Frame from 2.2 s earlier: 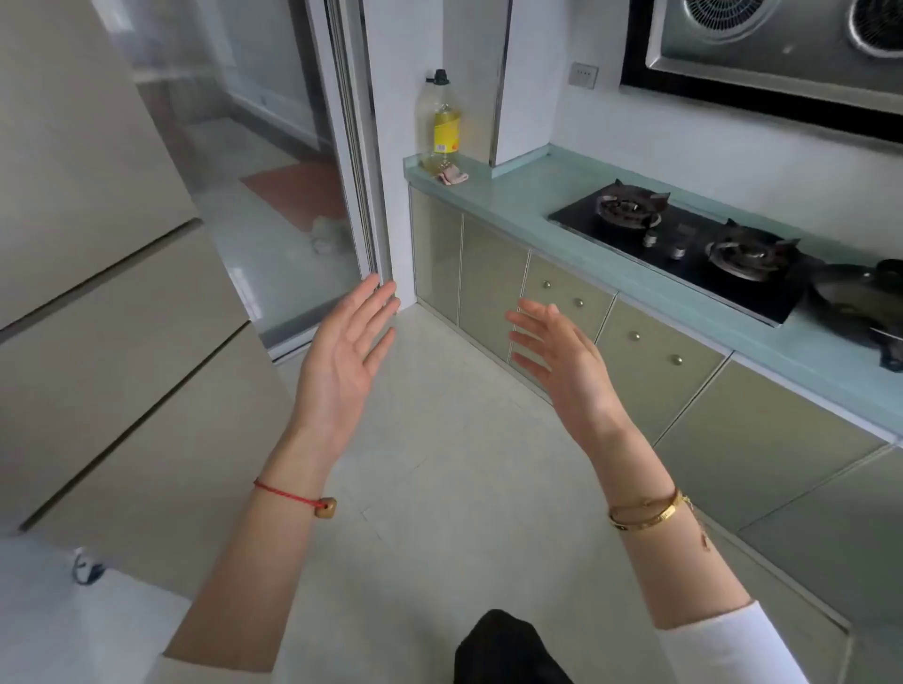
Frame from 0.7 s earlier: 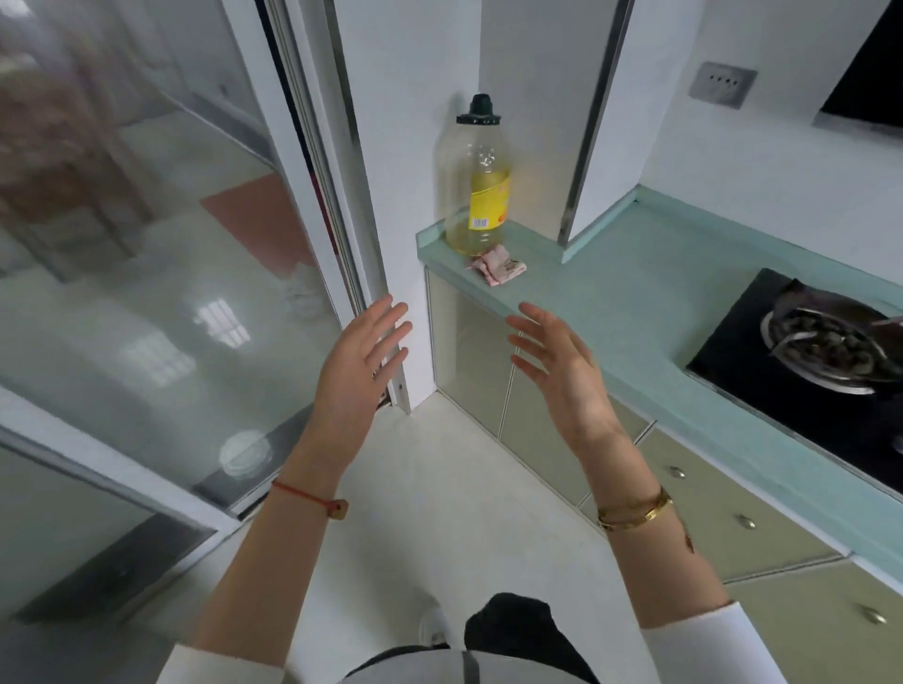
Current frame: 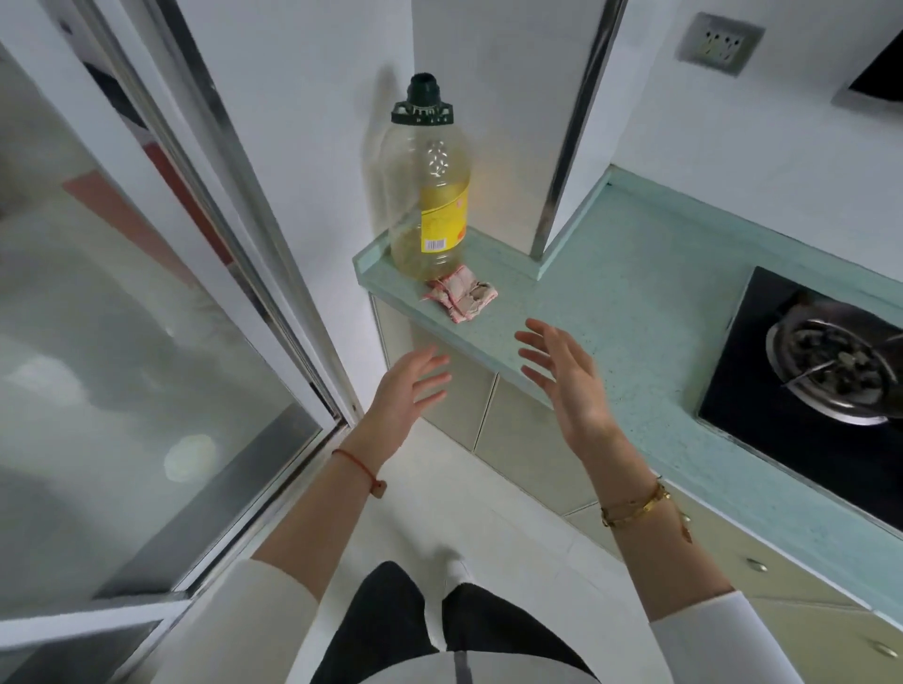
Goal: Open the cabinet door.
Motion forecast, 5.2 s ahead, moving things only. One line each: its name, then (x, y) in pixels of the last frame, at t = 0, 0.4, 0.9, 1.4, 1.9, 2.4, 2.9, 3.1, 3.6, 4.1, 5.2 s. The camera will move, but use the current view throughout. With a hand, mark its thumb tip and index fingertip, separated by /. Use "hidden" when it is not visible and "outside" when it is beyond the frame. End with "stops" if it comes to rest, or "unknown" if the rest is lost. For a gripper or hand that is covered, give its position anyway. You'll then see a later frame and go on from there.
olive cabinet door with silver trim: (446, 388) (446, 388) (446, 388) (446, 388) (410, 410) (367, 408) (343, 384) (342, 385) (401, 414) stops
olive cabinet door with silver trim: (543, 444) (543, 444) (543, 444) (543, 444) (543, 444) (543, 444) (543, 444) (543, 444) (543, 444) (543, 444) (561, 547)
left hand: (431, 354)/(442, 349) (448, 360)/(452, 357) (480, 375)/(478, 359) (473, 387)/(479, 363) (401, 433)/(410, 414) (330, 442)/(312, 428) (288, 420)/(256, 404) (292, 421)/(256, 403) (413, 417)/(415, 395) (501, 399)/(500, 372) (518, 609)/(528, 586)
right hand: (548, 330)/(523, 325) (524, 349)/(512, 340) (507, 400)/(498, 389) (497, 404)/(497, 387) (420, 425)/(410, 410) (311, 431)/(301, 419) (258, 402)/(245, 383) (257, 401)/(244, 380) (429, 397)/(434, 381) (505, 409)/(514, 391) (527, 593)/(537, 597)

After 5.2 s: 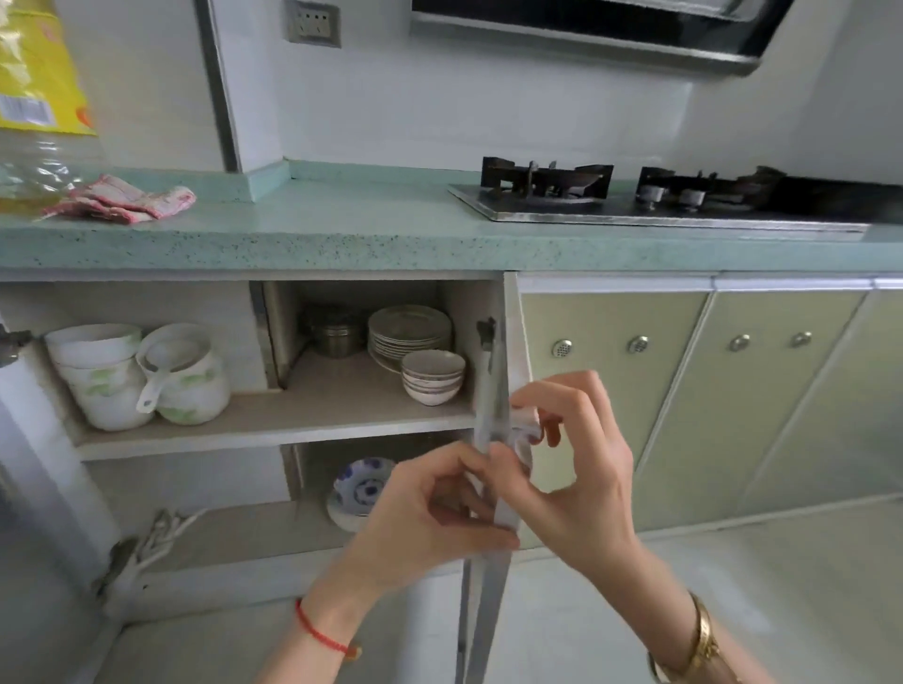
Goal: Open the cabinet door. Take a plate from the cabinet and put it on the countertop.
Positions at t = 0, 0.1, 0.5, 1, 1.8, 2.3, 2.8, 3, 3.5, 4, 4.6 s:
olive cabinet door with silver trim: (494, 487) (527, 484) (566, 490) (574, 507) (537, 531) stops
blue and white floral plate: (367, 485) (367, 485) (367, 485) (367, 485) (367, 485) (367, 485) (370, 488) (370, 488) (364, 490) (348, 499) (370, 309)
left hand: (517, 537)/(497, 487) (581, 541)/(556, 492) (728, 511)/(695, 482) (692, 498)/(676, 468) (326, 494)/(323, 485) (324, 494)/(321, 491) (349, 505)/(341, 492) (348, 504)/(347, 492) (343, 511)/(339, 497) (314, 520)/(303, 501) (281, 340)/(266, 298)
right hand: (502, 433)/(518, 401) (578, 436)/(583, 405) (731, 425)/(754, 389) (723, 399)/(712, 386) (418, 484)/(416, 485) (403, 484)/(404, 487) (398, 493)/(408, 486) (401, 491)/(405, 485) (399, 498)/(402, 487) (387, 509)/(390, 488) (464, 345)/(469, 311)

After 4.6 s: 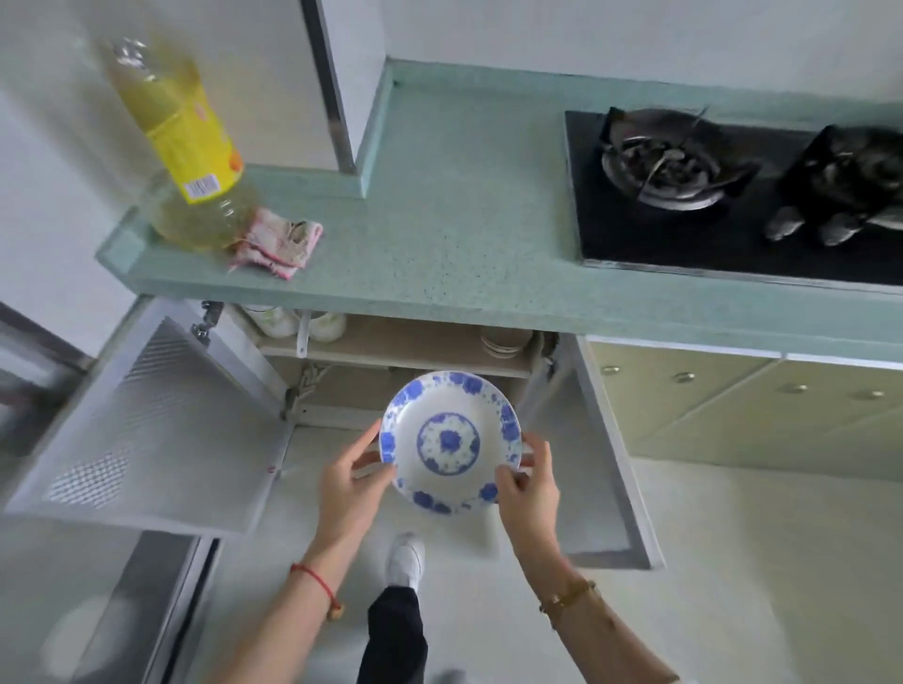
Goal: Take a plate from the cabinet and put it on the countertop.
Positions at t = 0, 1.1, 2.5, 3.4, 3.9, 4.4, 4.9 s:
blue and white floral plate: (449, 441) hidden outside outside outside outside outside

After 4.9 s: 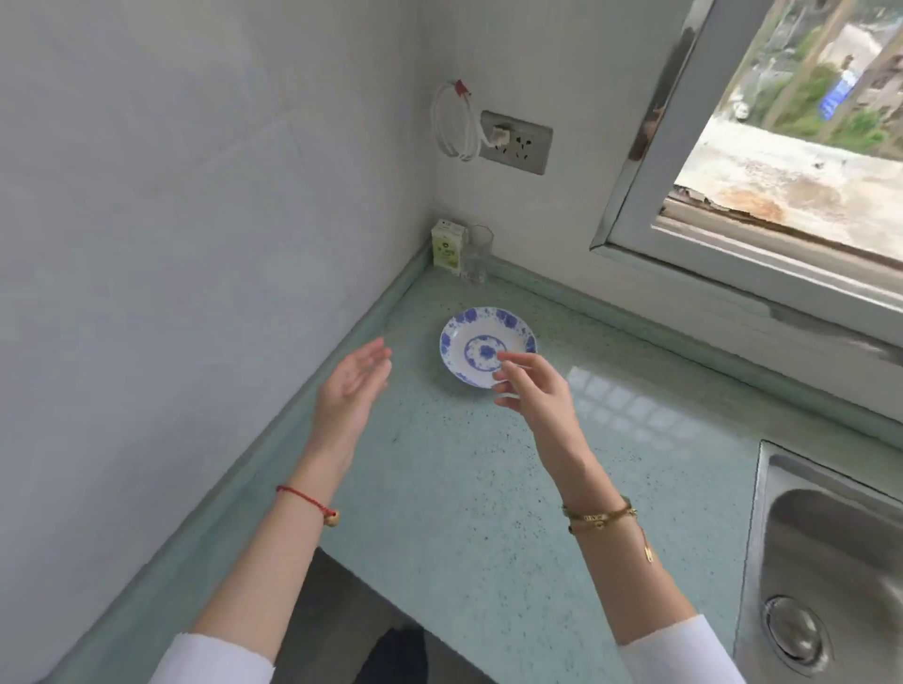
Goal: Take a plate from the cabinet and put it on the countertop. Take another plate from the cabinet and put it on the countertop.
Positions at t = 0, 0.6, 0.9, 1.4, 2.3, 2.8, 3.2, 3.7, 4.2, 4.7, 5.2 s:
right hand: (508, 366)/(497, 357) outside unknown

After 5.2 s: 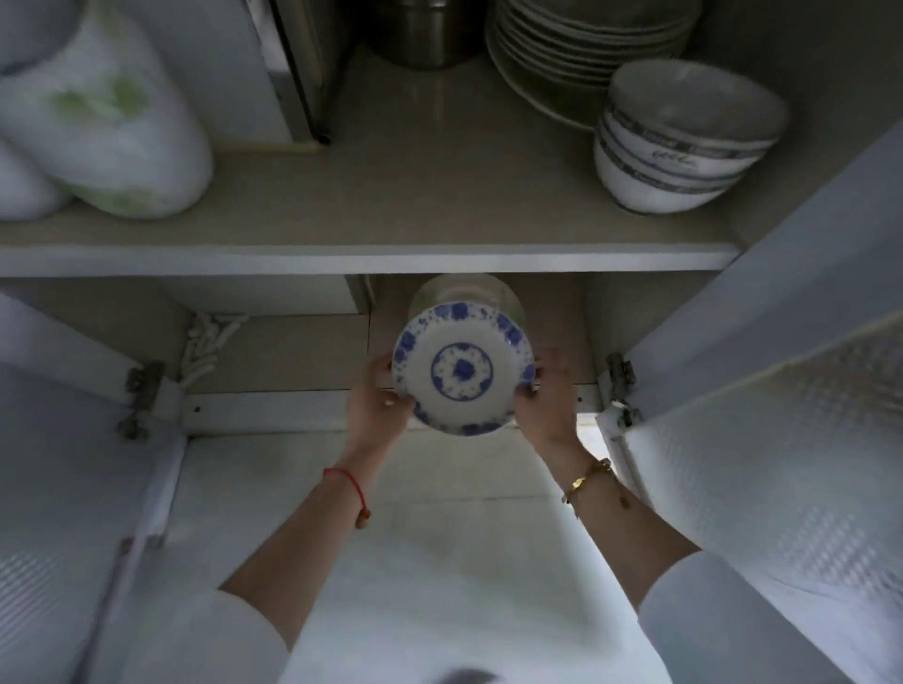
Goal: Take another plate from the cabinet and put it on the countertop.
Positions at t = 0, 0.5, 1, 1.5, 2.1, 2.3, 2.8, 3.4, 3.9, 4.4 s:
blue and white floral plate: (463, 369) (581, 444) hidden hidden hidden hidden hidden hidden hidden hidden
left hand: (415, 393)/(401, 363) (361, 554)/(333, 397) unknown
right hand: (526, 391)/(521, 367) (806, 503)/(802, 410) unknown

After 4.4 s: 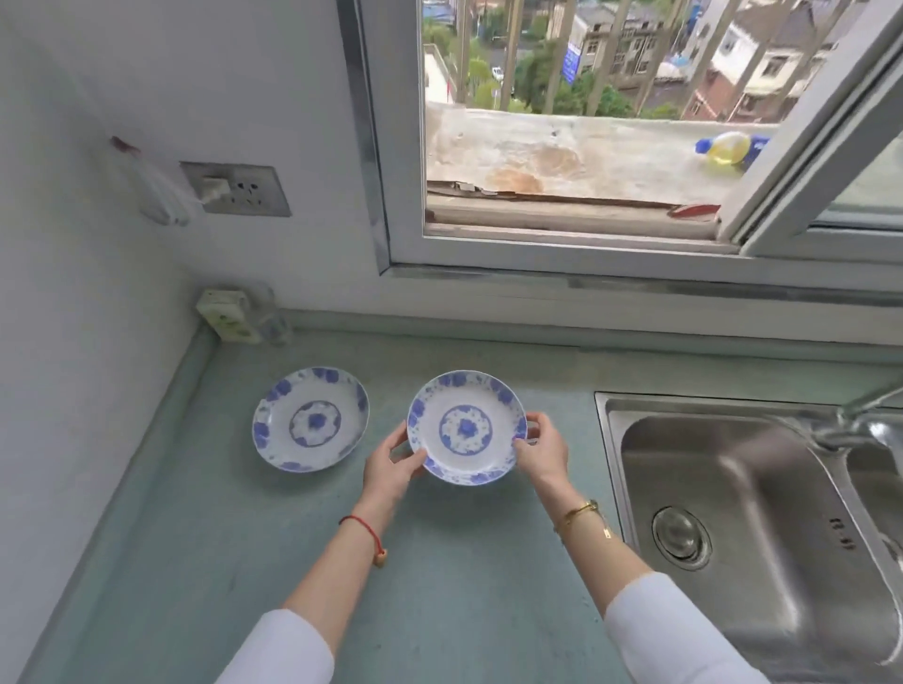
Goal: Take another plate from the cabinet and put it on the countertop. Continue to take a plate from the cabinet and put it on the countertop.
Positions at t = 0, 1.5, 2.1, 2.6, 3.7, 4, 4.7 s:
left hand: (430, 453)/(413, 421) outside unknown
right hand: (513, 437)/(519, 423) (465, 678)/(440, 654) unknown

